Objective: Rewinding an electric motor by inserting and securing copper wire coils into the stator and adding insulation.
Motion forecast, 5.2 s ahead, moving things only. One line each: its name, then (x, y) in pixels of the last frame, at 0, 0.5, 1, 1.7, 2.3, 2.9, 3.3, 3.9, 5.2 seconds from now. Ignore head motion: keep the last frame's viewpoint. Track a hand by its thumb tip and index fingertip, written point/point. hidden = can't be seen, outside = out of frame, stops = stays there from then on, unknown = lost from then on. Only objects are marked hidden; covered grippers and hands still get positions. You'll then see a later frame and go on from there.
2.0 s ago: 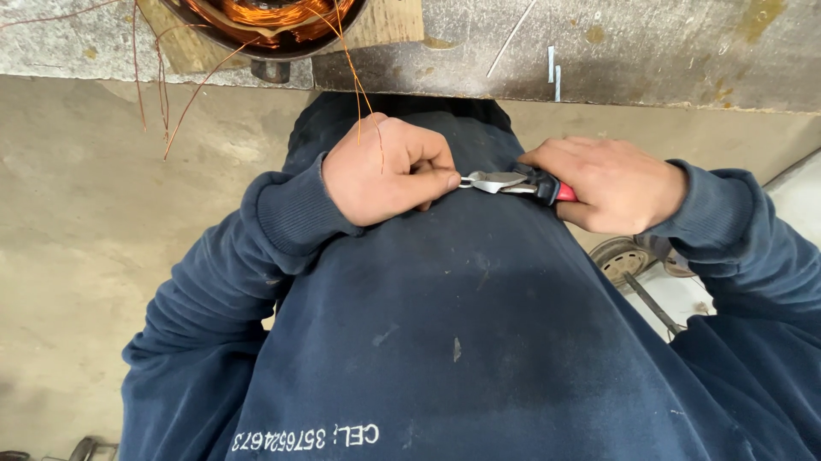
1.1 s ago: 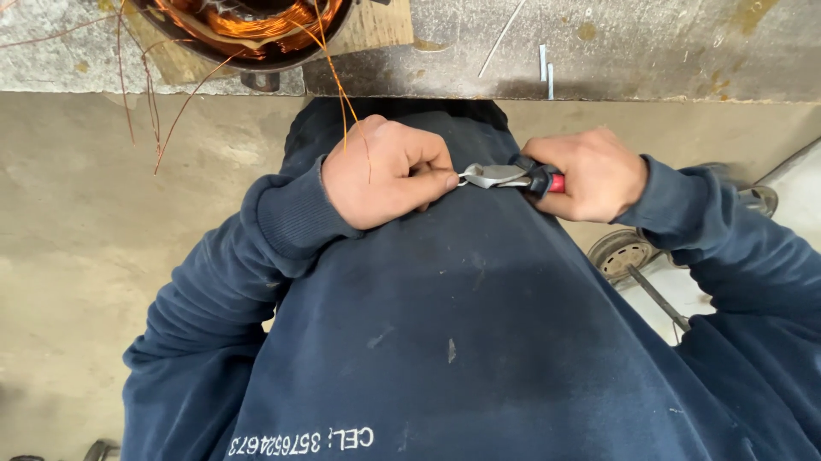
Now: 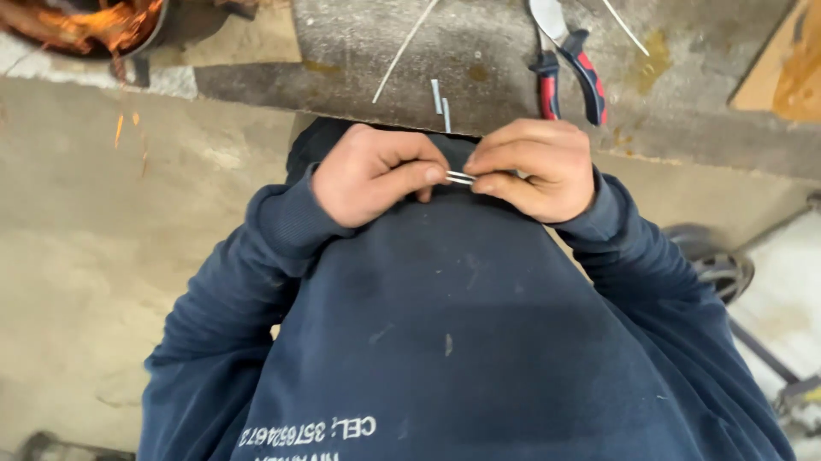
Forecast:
white insulating sleeve: (459, 181) (491, 168) (485, 164) (473, 157) (510, 141) (325, 119) (162, 134) hidden (108, 206)
white insulating sleeve: (459, 174) (492, 141) (490, 146) (479, 141) (395, 17) (388, 46) stops
left hand: (436, 165)/(442, 172) (466, 173)/(467, 174) (460, 165)/(459, 174) (445, 175)/(454, 175) (391, 39)/(371, 11) (34, 94)/outside (16, 90)/outside (92, 153)/(34, 58) (105, 141)/(60, 114)
right hand: (476, 180)/(479, 159) (505, 134)/(497, 133) (493, 143)/(494, 128) (504, 149)/(499, 132) (550, 134)/(557, 113) (346, 110)/(346, 95) (172, 132)/(172, 126) (209, 129)/(204, 112) (112, 241)/(135, 232)

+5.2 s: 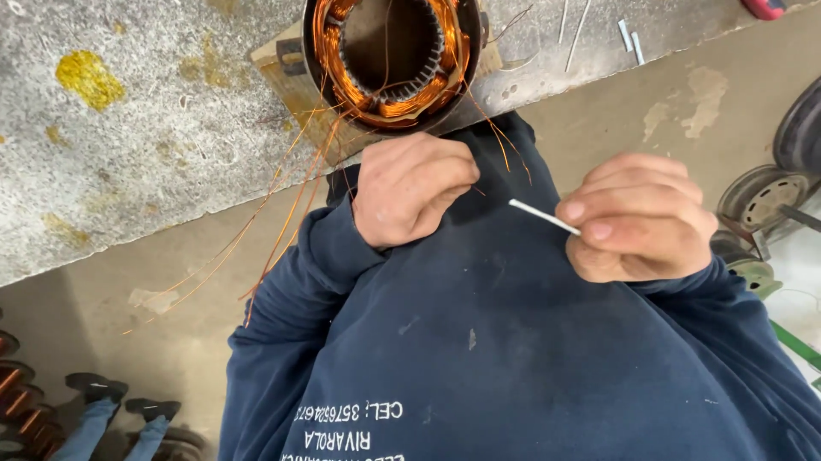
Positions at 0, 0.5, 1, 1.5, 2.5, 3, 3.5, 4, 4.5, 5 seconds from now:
white insulating sleeve: (545, 218) (526, 209) (524, 213) (517, 211) (513, 196) (483, 172) (469, 166) (459, 166) (458, 161) (458, 156)
left hand: (476, 183)/(470, 171) (481, 186)/(472, 173) (482, 184)/(474, 168) (480, 184)/(474, 170) (475, 186)/(474, 169) (460, 174)/(475, 154) (455, 160)/(465, 142) (447, 154)/(459, 135) (435, 146)/(444, 123) (432, 141)/(438, 129)
right hand: (562, 241)/(585, 226) (544, 224)/(568, 211) (527, 242)/(554, 224) (507, 226)/(551, 214) (517, 206)/(528, 200) (495, 185)/(487, 176) (489, 182)/(474, 172) (485, 189)/(465, 174) (485, 163)/(453, 150) (485, 171)/(458, 164)

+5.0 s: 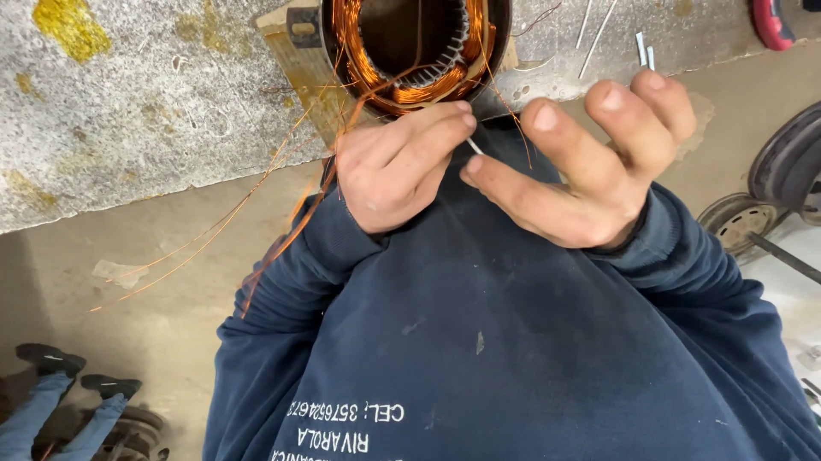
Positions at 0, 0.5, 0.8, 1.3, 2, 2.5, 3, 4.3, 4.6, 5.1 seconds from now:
white insulating sleeve: (475, 146) (475, 148) (459, 114) (459, 113) (444, 118) (444, 118) (442, 108) (438, 127) stops
bunch of long copper lead wires: (305, 205) (305, 205) (305, 205) (305, 205) (305, 205) (305, 205) (323, 202) (270, 170) (307, 157) (272, 176)
thin copper lead wire: hidden hidden (475, 128) (474, 129) (475, 170) (475, 170) (479, 173) (473, 182) stops
left hand: (452, 127)/(464, 114) (462, 136)/(472, 118) (450, 113)/(450, 80) (429, 117)/(442, 88) (423, 237)/(426, 193) (354, 149)/(347, 113) (363, 133)/(351, 112) (325, 114)/(322, 106) (376, 69)/(378, 60) (333, 72)/(338, 64)
right hand: (503, 164)/(479, 154) (489, 172)/(491, 147) (500, 165)/(500, 119) (486, 169)/(491, 122) (558, 228)/(579, 212) (475, 141)/(478, 126) (447, 136)/(445, 116) (652, 69)/(650, 58) (631, 77)/(631, 69) (618, 77)/(621, 71)

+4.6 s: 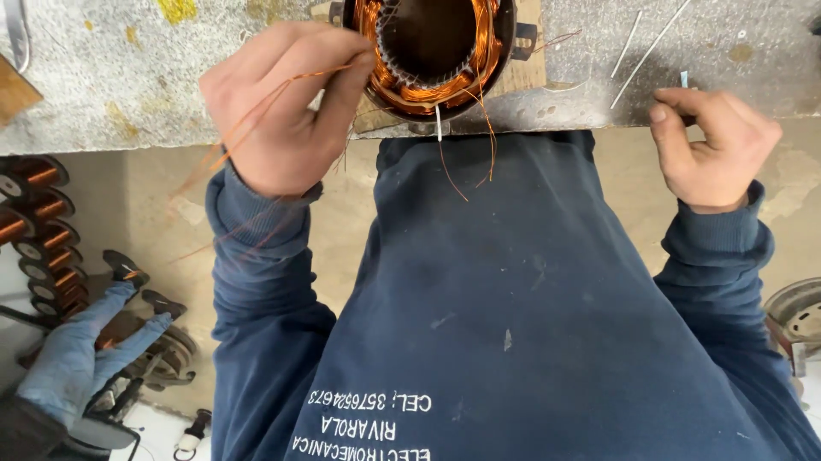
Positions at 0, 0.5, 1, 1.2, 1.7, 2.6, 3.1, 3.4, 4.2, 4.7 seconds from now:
white insulating sleeve: (626, 45) (626, 45) (626, 45) (626, 45) (626, 45) (626, 45) (626, 45) (602, 59) (552, 91) (535, 118)
bunch of long copper lead wires: (263, 109) (247, 123) (240, 147) (236, 152) (501, 127) (356, 172) (301, 189) stops
left hand: (364, 51)/(360, 42) (332, 49)/(331, 42) (299, 141)/(269, 102) (313, 131)/(289, 112) (416, 89)/(426, 83) (283, 162)/(274, 125) (296, 130)/(300, 103) (325, 113)/(339, 92) (342, 83)/(342, 69) (318, 91)/(313, 89)
right hand: (665, 109)/(666, 100) (649, 106)/(653, 100) (666, 101)/(671, 94) (660, 96)/(660, 87) (684, 90)/(685, 81) (631, 37)/(665, 32) (593, 83)/(599, 72) (565, 112)/(585, 83) (552, 143)/(553, 111) (560, 149)/(552, 130)

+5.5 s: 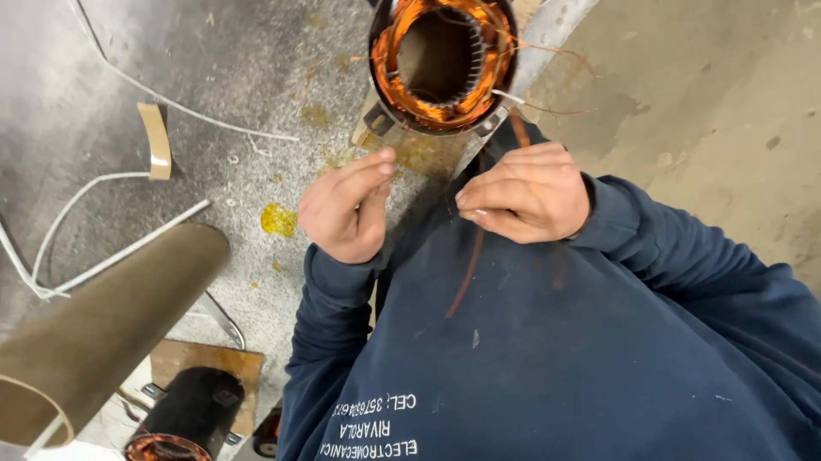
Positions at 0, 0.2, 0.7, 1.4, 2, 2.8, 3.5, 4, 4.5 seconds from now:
white insulating sleeve: (480, 213) (477, 210) (513, 176) (526, 184) (527, 186) (492, 202) (465, 182) (461, 175) (463, 170)
left hand: (394, 167)/(388, 169) (406, 170)/(402, 169) (456, 163)/(453, 150) (444, 174)/(461, 157) (449, 174)/(462, 159) (433, 163)/(446, 143) (423, 148)/(424, 123) (417, 144)/(415, 125) (418, 143)/(407, 110)
right hand: (471, 210)/(470, 199) (466, 210)/(462, 197) (492, 180)/(507, 167) (502, 186)/(514, 167) (496, 184)/(512, 169) (469, 178)/(475, 181) (448, 170)/(445, 167) (446, 157)/(446, 153) (445, 153)/(448, 150)

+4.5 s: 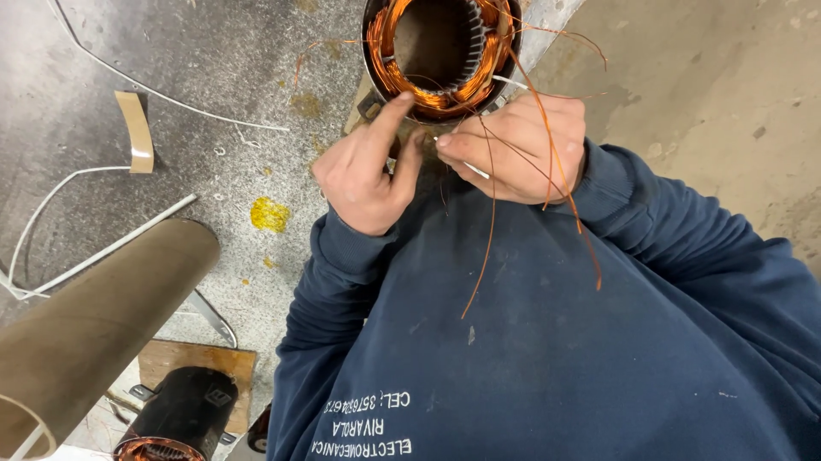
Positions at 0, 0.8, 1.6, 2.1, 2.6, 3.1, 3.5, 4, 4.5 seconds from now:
white insulating sleeve: (462, 159) (438, 142) hidden hidden hidden hidden (420, 109) (399, 140) (399, 134)
bunch of long copper lead wires: (549, 134) (549, 134) (436, 168) (444, 161) (451, 169) (406, 238) (421, 201) (393, 223) (460, 178)
left hand: (415, 131)/(404, 94) (413, 136)/(410, 104) (411, 127)/(408, 108) (397, 127)/(394, 109) (400, 121)/(404, 109) (429, 129)/(433, 117) (416, 112)/(413, 99) (400, 138)/(377, 135) (410, 133)/(402, 120)
right hand: (444, 141)/(448, 137) (458, 143)/(454, 121) (422, 120)/(430, 101) (414, 127)/(424, 113) (419, 141)/(433, 126) (463, 187)/(460, 166) outside outside outside

